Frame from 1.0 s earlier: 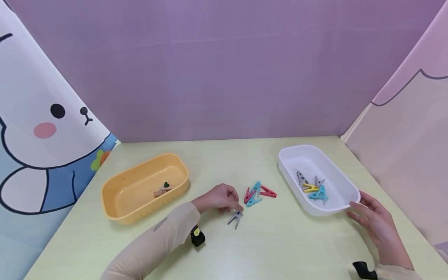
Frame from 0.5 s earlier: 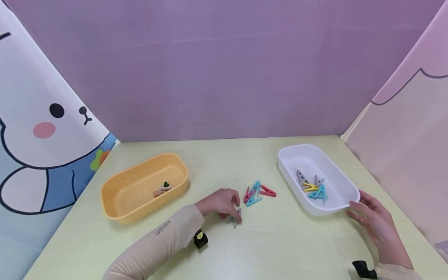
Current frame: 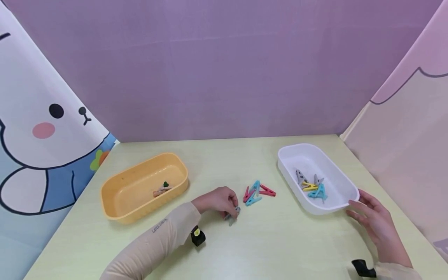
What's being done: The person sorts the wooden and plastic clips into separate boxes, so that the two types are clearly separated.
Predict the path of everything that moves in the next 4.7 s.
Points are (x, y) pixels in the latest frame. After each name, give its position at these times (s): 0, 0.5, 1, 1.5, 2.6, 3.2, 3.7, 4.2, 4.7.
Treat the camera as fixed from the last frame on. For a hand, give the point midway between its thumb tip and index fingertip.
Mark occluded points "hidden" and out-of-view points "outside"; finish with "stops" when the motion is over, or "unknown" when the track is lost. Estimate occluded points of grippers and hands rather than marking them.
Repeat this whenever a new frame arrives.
gray plastic clip: (234, 215) (237, 213) (248, 202) (258, 193) (285, 180) (296, 183) (304, 180) (315, 182) (320, 187)
left hand: (235, 213) (240, 209) (251, 198) (260, 190) (288, 176) (298, 177) (305, 176) (317, 178) (320, 185)

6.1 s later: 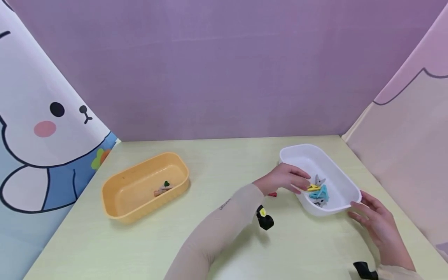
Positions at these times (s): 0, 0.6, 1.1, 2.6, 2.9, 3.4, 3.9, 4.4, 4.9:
red plastic clip: (248, 194) (248, 194) (248, 194) (247, 193) (245, 190) (245, 182) (251, 176) (263, 175) (274, 177)
left hand: (309, 182) (270, 179) (249, 186) (246, 193) (245, 192) (244, 183) (251, 176) (262, 175) (274, 177)

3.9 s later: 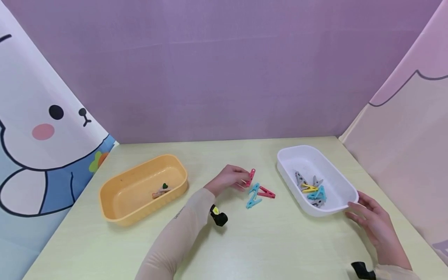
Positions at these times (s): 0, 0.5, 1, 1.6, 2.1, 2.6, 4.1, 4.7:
red plastic clip: (250, 177) (262, 176) (272, 178) (288, 180) (301, 181) (317, 182) (320, 203) (320, 203)
left hand: (250, 177) (261, 176) (272, 178) (288, 181) (301, 182) (318, 182) (322, 196) (322, 184)

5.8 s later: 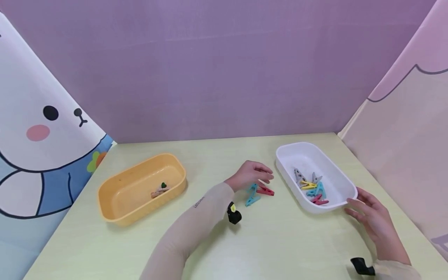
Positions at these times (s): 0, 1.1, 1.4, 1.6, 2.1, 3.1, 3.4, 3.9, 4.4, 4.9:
teal plastic clip: (253, 188) (254, 186) (254, 187) (254, 186) (253, 186) (257, 172) (260, 167) (266, 164) (275, 167) (293, 168)
left hand: (271, 175) (256, 188) (255, 188) (255, 188) (255, 185) (258, 168) (260, 164) (265, 161) (275, 163) (293, 165)

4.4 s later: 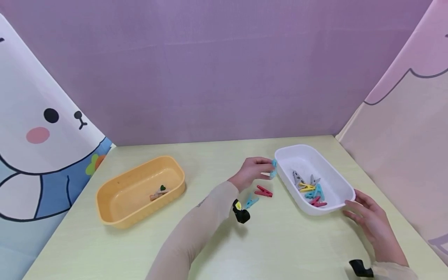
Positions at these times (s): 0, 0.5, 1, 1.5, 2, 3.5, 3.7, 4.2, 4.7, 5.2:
teal plastic clip: (274, 169) (291, 170) (302, 174) (313, 177) (322, 182) (331, 205) stops
left hand: (274, 165) (292, 167) (303, 171) (313, 176) (322, 181) (328, 187) (328, 189) (316, 192) (291, 192) (271, 197)

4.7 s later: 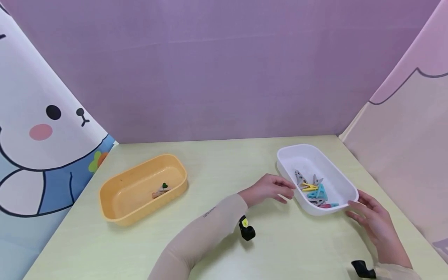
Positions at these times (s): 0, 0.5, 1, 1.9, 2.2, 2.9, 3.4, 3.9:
teal plastic clip: (251, 201) (251, 201) (251, 201) (253, 201) (254, 200) (258, 185) (265, 173) (275, 166)
left hand: (293, 192) (273, 197) (255, 192) (253, 202) (253, 200) (258, 185) (264, 173) (274, 166)

